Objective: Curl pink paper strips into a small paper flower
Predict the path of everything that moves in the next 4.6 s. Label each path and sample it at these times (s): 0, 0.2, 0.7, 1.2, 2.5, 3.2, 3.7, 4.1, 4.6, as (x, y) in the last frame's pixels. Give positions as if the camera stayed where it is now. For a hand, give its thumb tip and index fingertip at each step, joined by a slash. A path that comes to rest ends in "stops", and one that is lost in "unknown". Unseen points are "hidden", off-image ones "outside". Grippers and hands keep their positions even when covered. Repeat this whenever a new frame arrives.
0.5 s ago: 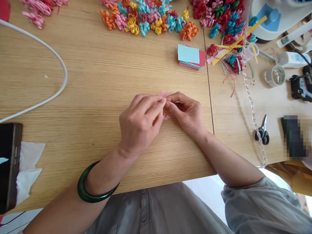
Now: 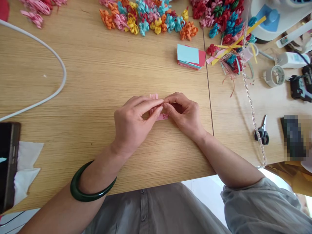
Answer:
fringed pink paper: (160, 111) (160, 108) (159, 111) (161, 113) (163, 114) (168, 112) (163, 112) (162, 113) (160, 113)
left hand: (159, 105)/(168, 102) (159, 104)/(164, 105) (158, 101)/(161, 106) (157, 104)/(163, 106) (157, 103)/(161, 106) (157, 107)/(160, 114) (160, 103)/(166, 103) (158, 104)/(162, 107) (158, 103)/(162, 108)

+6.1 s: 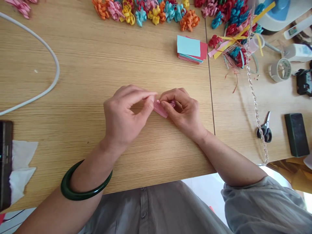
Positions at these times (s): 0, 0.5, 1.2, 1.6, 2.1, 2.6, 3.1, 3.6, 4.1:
fringed pink paper: (160, 107) (161, 109) (158, 107) (157, 110) (153, 107) (150, 108) (147, 106) (161, 104) (158, 105)
left hand: (153, 96)/(160, 99) (156, 100)/(161, 105) (153, 100)/(158, 105) (154, 103)/(156, 109) (153, 103)/(153, 109) (166, 107)/(152, 105) (167, 112)/(156, 85) (149, 84)/(134, 66) (167, 105)/(161, 90)
right hand: (160, 102)/(160, 106) (159, 103)/(159, 107) (159, 103)/(156, 102) (156, 106)/(155, 105) (158, 107)/(153, 107) (154, 111)/(152, 112) (151, 115)/(152, 114) (163, 96)/(164, 103) (161, 100)/(163, 105)

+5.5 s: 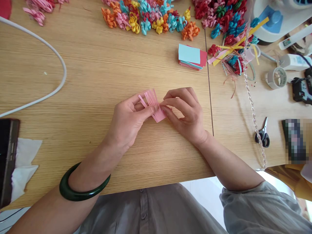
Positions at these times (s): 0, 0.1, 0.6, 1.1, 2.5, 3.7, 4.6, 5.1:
fringed pink paper: (155, 107) (156, 107) (157, 105) (152, 103) (157, 103) (156, 101) (154, 98) (156, 97)
left hand: (163, 105)/(158, 97) (164, 104)/(158, 101) (165, 108)/(157, 90) (161, 103)/(156, 94) (166, 108)/(159, 91) (162, 107)/(158, 92) (159, 106)/(147, 91) (160, 103)/(151, 89)

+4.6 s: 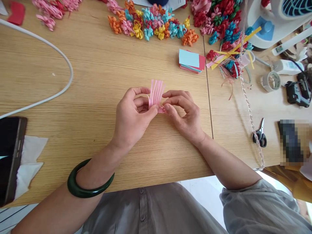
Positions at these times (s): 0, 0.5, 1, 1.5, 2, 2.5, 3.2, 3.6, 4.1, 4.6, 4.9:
fringed pink paper: (156, 98) (159, 98) (160, 104) (163, 110) stops
left hand: (161, 106)/(150, 92) (162, 103)/(153, 90) (160, 102)/(150, 84) (167, 112)/(161, 89) (163, 107)/(161, 93) (161, 106)/(159, 90) (158, 102)/(161, 104) (158, 104)/(163, 107) (161, 103)/(168, 105) (162, 104)/(165, 105) (158, 99)/(163, 100)
right hand: (163, 106)/(163, 108) (163, 106)/(163, 105) (171, 96)/(168, 97) (163, 104)/(164, 107) (163, 104)/(163, 105) (162, 105)/(164, 108) (162, 105)/(162, 106) (162, 104)/(164, 108) (162, 104)/(166, 108) (161, 105)/(165, 109) (164, 103)/(165, 108)

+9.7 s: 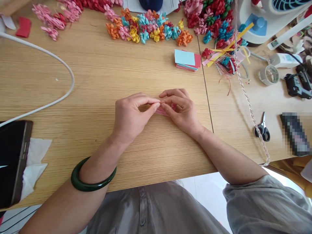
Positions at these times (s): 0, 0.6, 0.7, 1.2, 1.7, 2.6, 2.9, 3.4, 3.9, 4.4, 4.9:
left hand: (159, 103)/(163, 105) (156, 97)/(161, 102) (157, 100)/(161, 103) (153, 104)/(156, 109) (153, 96)/(160, 98) (158, 102)/(162, 106) (157, 97)/(161, 101) (157, 103)/(160, 107) (159, 98)/(160, 102) (156, 103)/(160, 104) (156, 105)/(158, 107)

